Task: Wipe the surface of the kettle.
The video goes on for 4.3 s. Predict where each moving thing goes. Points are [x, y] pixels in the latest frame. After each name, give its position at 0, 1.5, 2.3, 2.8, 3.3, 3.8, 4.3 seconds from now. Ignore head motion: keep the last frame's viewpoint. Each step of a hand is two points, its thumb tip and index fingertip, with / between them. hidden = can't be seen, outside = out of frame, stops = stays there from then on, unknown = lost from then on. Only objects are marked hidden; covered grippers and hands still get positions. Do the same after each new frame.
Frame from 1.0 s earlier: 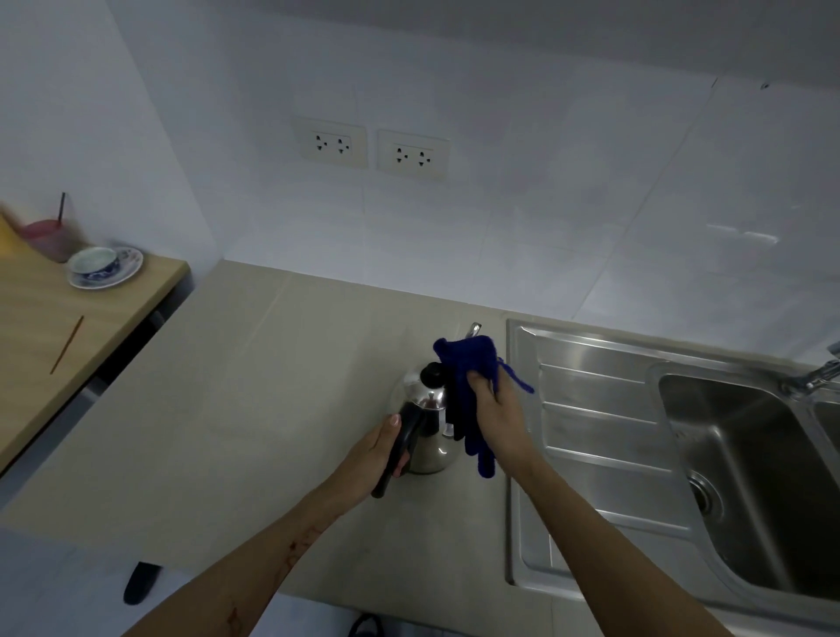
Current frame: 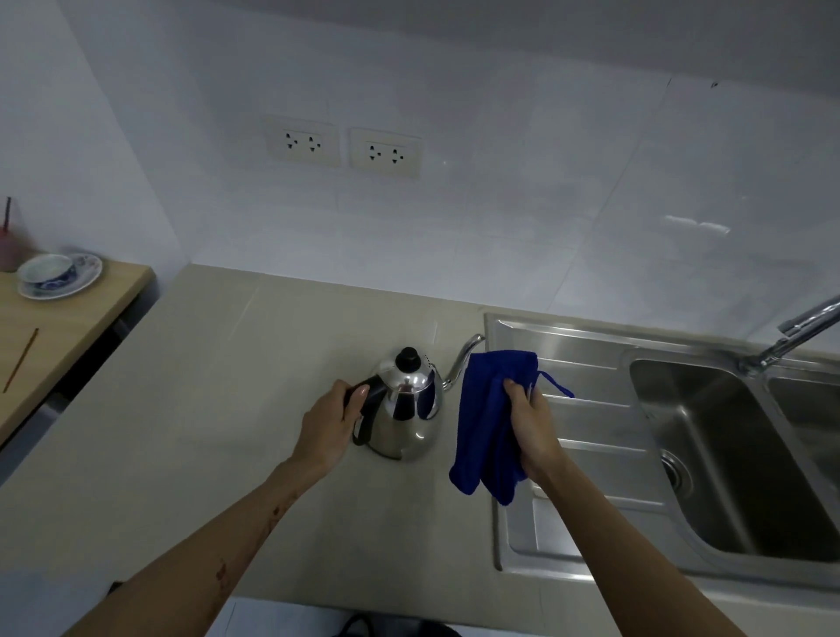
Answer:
stainless steel gooseneck kettle: [404, 407] [402, 402] [393, 395] [357, 323] [358, 293] stops
blue cloth: [491, 423] [469, 503] [472, 491] stops
left hand: [362, 389]/[356, 409] [365, 397]/[356, 397] [355, 400]/[347, 390] [323, 316]/[319, 312] [327, 280]/[330, 275] [327, 280]/[331, 277] [321, 288]/[310, 269]
right hand: [504, 383]/[495, 387] [446, 425]/[457, 406] [383, 434]/[430, 367] [342, 350]/[394, 305] [337, 312]/[388, 286] [339, 314]/[391, 286] [364, 312]/[393, 295]

